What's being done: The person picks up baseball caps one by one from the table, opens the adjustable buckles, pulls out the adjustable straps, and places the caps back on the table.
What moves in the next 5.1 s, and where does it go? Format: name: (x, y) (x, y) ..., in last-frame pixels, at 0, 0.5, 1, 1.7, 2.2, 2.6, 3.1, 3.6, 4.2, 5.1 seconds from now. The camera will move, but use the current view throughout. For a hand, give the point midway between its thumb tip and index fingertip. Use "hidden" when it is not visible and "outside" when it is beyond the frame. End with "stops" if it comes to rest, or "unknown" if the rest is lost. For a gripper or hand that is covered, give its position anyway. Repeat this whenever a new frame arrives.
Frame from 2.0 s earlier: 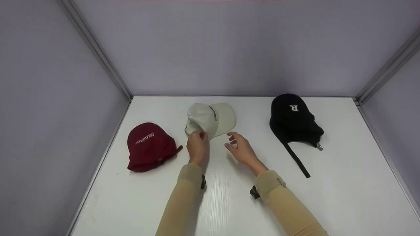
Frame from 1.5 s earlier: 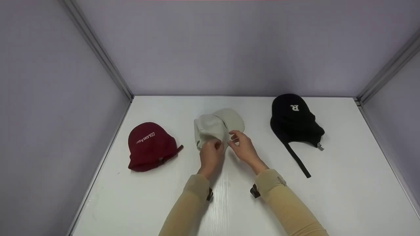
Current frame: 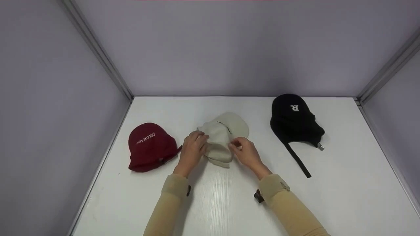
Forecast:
cream baseball cap: (222, 137) (226, 141) (231, 148) (234, 150) (232, 146) (232, 144) (232, 139) (234, 134) (235, 129) (235, 141)
left hand: (207, 140) (214, 144) (222, 141) (224, 138) (218, 157) (222, 158) (219, 152) (219, 142) (219, 136) (215, 124)
right hand: (229, 144) (233, 148) (241, 153) (247, 152) (250, 144) (250, 141) (253, 138) (256, 139) (255, 144) (256, 140)

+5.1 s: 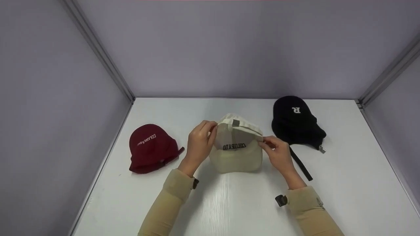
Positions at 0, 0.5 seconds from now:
cream baseball cap: (236, 144) (238, 158)

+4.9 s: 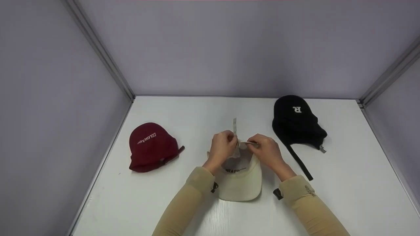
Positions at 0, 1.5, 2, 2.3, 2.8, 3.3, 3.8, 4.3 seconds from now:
left hand: (235, 138) (233, 139) (226, 135) (227, 136) (230, 141) (233, 151) (232, 150) (232, 147)

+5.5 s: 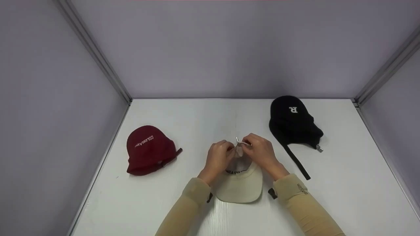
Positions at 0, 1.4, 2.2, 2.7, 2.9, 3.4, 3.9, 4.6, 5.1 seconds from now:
left hand: (234, 149) (232, 151) (229, 150) (222, 149) (220, 147) (217, 142) (221, 149) (218, 142) (213, 139)
right hand: (242, 143) (246, 138) (247, 137) (250, 136) (251, 136) (249, 137) (248, 137) (253, 141) (257, 152)

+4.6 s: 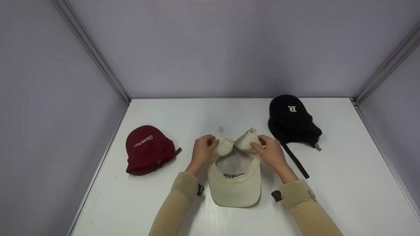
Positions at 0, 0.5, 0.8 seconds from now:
right hand: (252, 141) (256, 151) (256, 161)

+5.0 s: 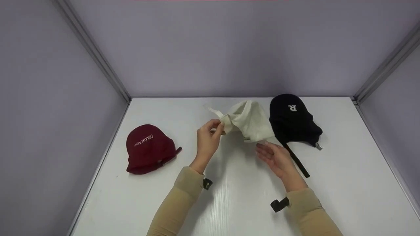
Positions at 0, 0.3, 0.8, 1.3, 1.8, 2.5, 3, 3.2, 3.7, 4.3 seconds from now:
cream baseball cap: (249, 121) (250, 123) (251, 131) (248, 135) (245, 133) (242, 133) (242, 133) (242, 133) (241, 133) (239, 127)
left hand: (223, 123) (225, 127) (223, 137) (225, 149) (224, 150) (222, 152) (227, 160) (227, 162) (230, 165) (230, 158)
right hand: (263, 143) (258, 144) (267, 145) (267, 149) (269, 146) (266, 147) (267, 147) (264, 144) (250, 142) (247, 139)

